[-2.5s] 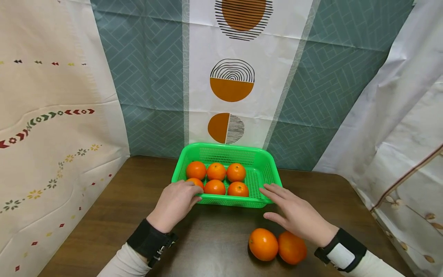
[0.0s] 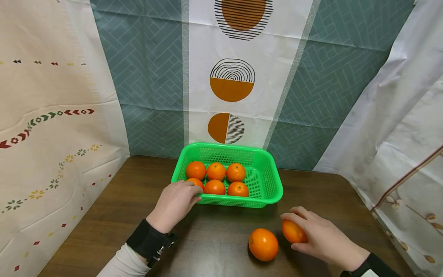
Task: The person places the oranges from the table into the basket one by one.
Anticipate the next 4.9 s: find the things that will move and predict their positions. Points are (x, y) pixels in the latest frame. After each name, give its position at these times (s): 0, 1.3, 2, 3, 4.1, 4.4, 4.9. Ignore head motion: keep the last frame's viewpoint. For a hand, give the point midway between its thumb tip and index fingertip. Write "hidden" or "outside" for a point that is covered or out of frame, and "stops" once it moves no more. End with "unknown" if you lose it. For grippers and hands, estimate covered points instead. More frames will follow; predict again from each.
orange: (295, 231) (277, 184) (263, 182) (257, 184) (256, 188) stops
right hand: (284, 235) (269, 184) (257, 182) (252, 186) (250, 191) stops

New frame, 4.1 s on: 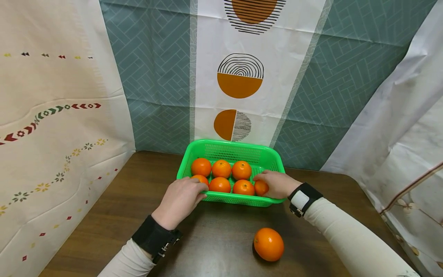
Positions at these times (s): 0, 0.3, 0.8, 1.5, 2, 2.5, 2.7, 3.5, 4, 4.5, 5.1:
right hand: (256, 190) (256, 190) (256, 191) (256, 190) (257, 185) (262, 182) (264, 188) (262, 218) (258, 236) (254, 253) (254, 256)

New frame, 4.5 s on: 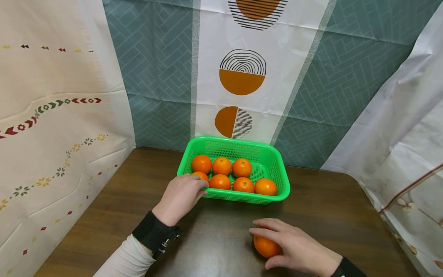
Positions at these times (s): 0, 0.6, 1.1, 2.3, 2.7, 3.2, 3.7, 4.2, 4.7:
orange: (267, 242) (267, 242) (269, 242) (275, 228) (280, 204) (276, 188) (272, 175) (268, 168) (266, 166)
right hand: (255, 250) (255, 253) (256, 252) (263, 235) (268, 210) (265, 190) (262, 176) (260, 168) (259, 165)

